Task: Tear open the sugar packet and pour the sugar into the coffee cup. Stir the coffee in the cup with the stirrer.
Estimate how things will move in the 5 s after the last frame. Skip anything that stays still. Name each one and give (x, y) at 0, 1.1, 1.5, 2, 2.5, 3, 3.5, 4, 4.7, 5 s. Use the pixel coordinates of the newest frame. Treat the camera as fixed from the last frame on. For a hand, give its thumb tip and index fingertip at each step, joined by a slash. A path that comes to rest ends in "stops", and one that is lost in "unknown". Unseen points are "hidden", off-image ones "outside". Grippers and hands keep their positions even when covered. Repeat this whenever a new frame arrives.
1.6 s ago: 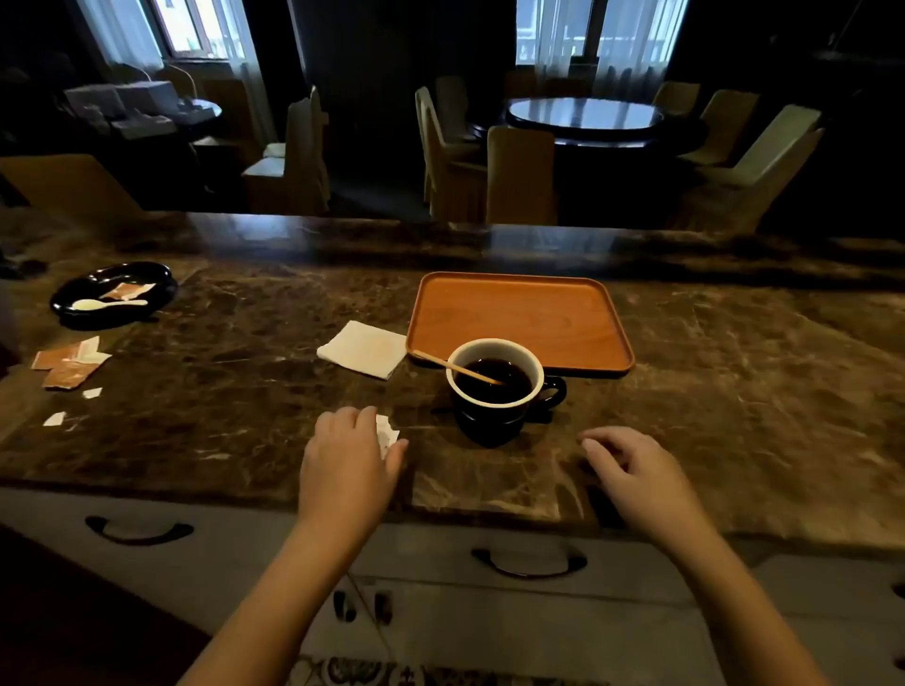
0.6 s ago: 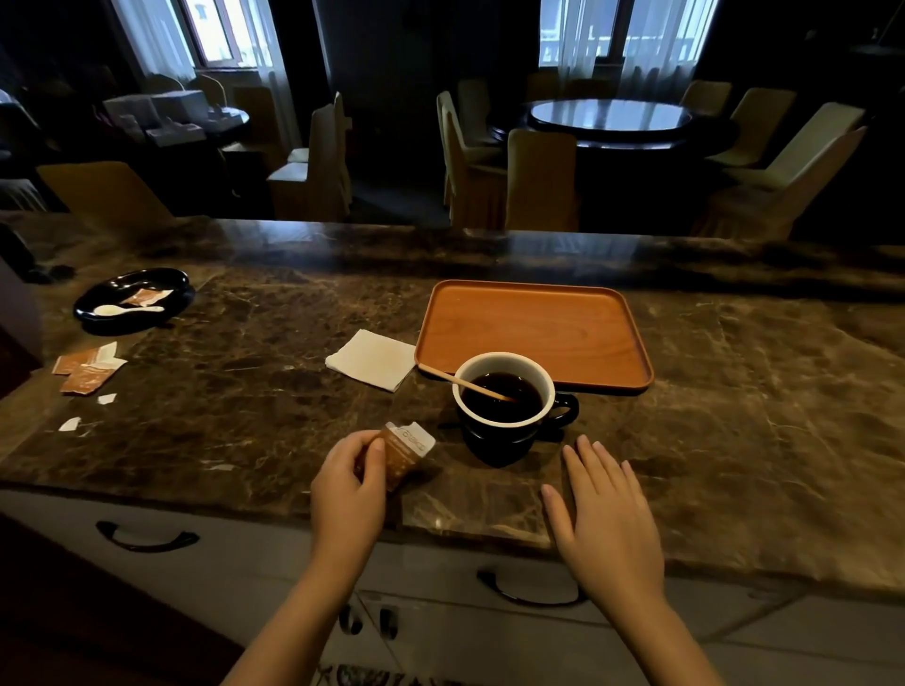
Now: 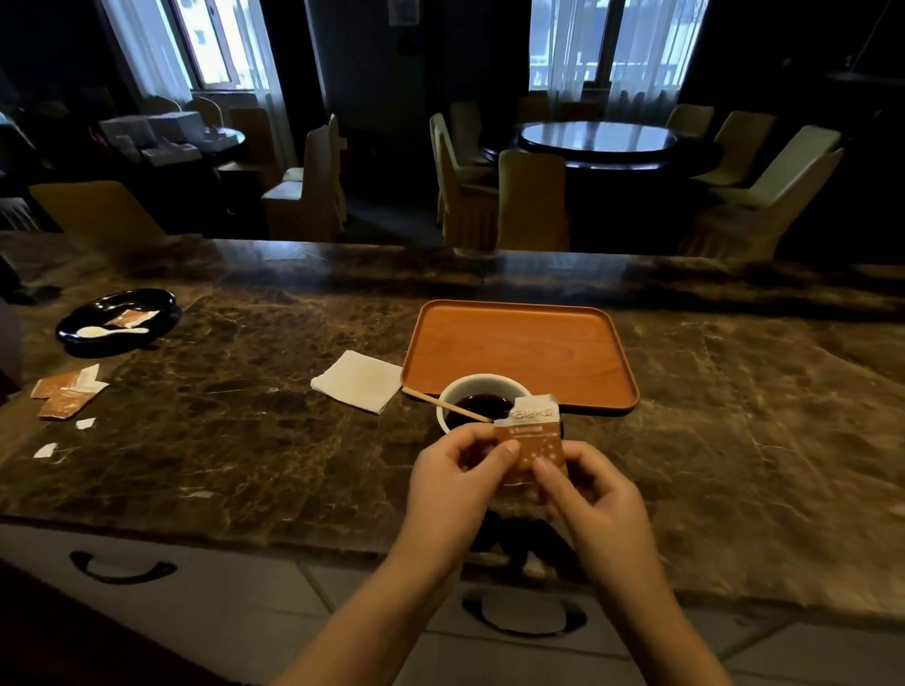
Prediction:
orange and white sugar packet: (530, 438) (519, 354) (517, 353) (513, 358) (515, 356) (505, 348) (501, 342) (427, 378) (359, 455) (361, 450)
wooden stirrer: (447, 406) (447, 406) (447, 406) (447, 406) (447, 406) (447, 406) (447, 406) (447, 406) (421, 393) (459, 396)
left hand: (513, 442)/(525, 429) (507, 362)/(498, 369) (504, 361)/(496, 371) (495, 373)/(491, 379) (497, 369)/(499, 366) (493, 344)/(503, 333) (487, 324)/(488, 316) (425, 348)/(436, 344) (359, 430)/(353, 431) (353, 420)/(344, 393)
right hand: (532, 462)/(520, 453) (519, 361)/(524, 380) (521, 358)/(522, 379) (515, 361)/(518, 382) (518, 359)/(524, 382) (527, 342)/(523, 354) (520, 353)/(514, 352) (484, 369)/(475, 372) (412, 395)/(418, 392) (468, 369)/(464, 372)

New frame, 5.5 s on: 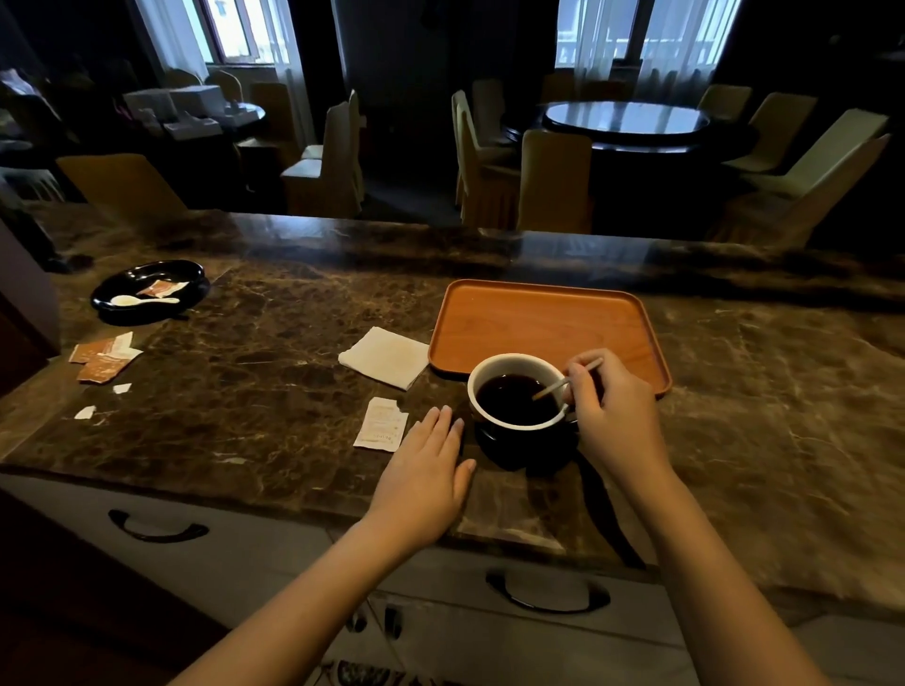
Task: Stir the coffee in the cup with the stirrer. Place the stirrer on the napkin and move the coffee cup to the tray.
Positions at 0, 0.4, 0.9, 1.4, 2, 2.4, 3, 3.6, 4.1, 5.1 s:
wooden stirrer: (566, 380) (565, 398) (553, 376) (575, 390) (537, 368) (562, 387) (544, 383) (578, 364) (586, 364) (400, 357)
left hand: (475, 450)/(465, 403) (475, 453)/(463, 405) (475, 455)/(464, 404) (476, 455)/(463, 405) (477, 453)/(466, 405) (476, 454)/(463, 405) (475, 453)/(464, 404) (476, 454)/(463, 405) (475, 454)/(462, 404) (315, 416)/(291, 381)
right hand: (572, 364)/(560, 371) (573, 375)/(559, 386) (562, 359)/(549, 365) (577, 363)/(569, 376) (551, 345)/(536, 353) (572, 349)/(559, 369) (562, 367)/(544, 374) (605, 346)/(586, 349) (610, 357)/(592, 357) (409, 372)/(403, 351)

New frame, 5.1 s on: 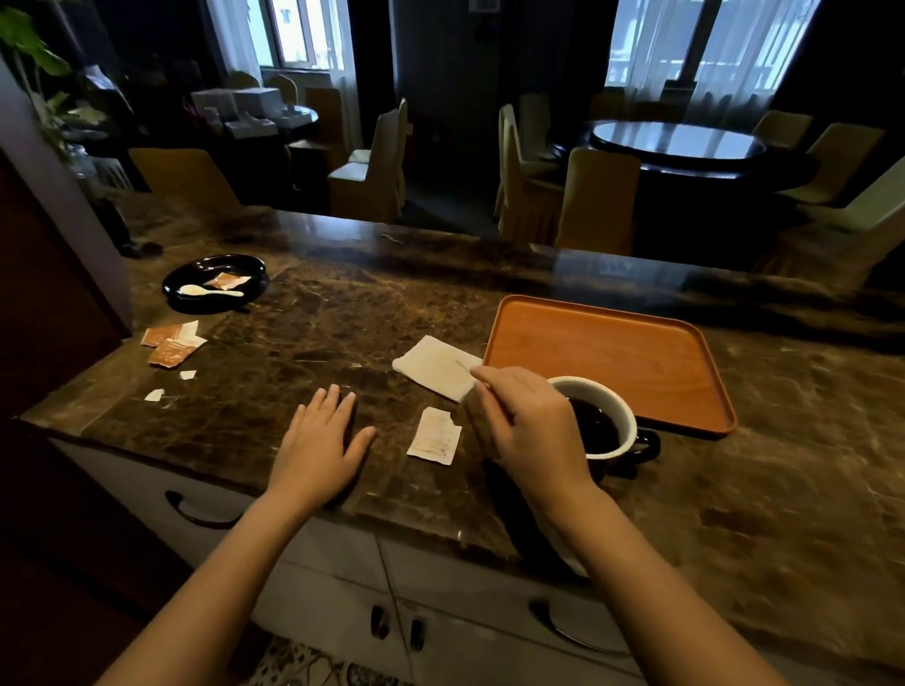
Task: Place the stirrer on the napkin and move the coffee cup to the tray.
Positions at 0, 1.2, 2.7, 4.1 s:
wooden stirrer: (470, 372) (410, 383) (417, 387) (417, 387)
black coffee cup with white interior: (584, 433) (584, 433) (578, 432) (604, 346)
left hand: (371, 421)/(349, 383) (365, 425)/(351, 388) (548, 468)/(525, 416) (551, 482)/(525, 420)
right hand: (478, 389)/(472, 366) (385, 417)/(401, 393) (632, 427)/(624, 450) (651, 344)/(641, 364)

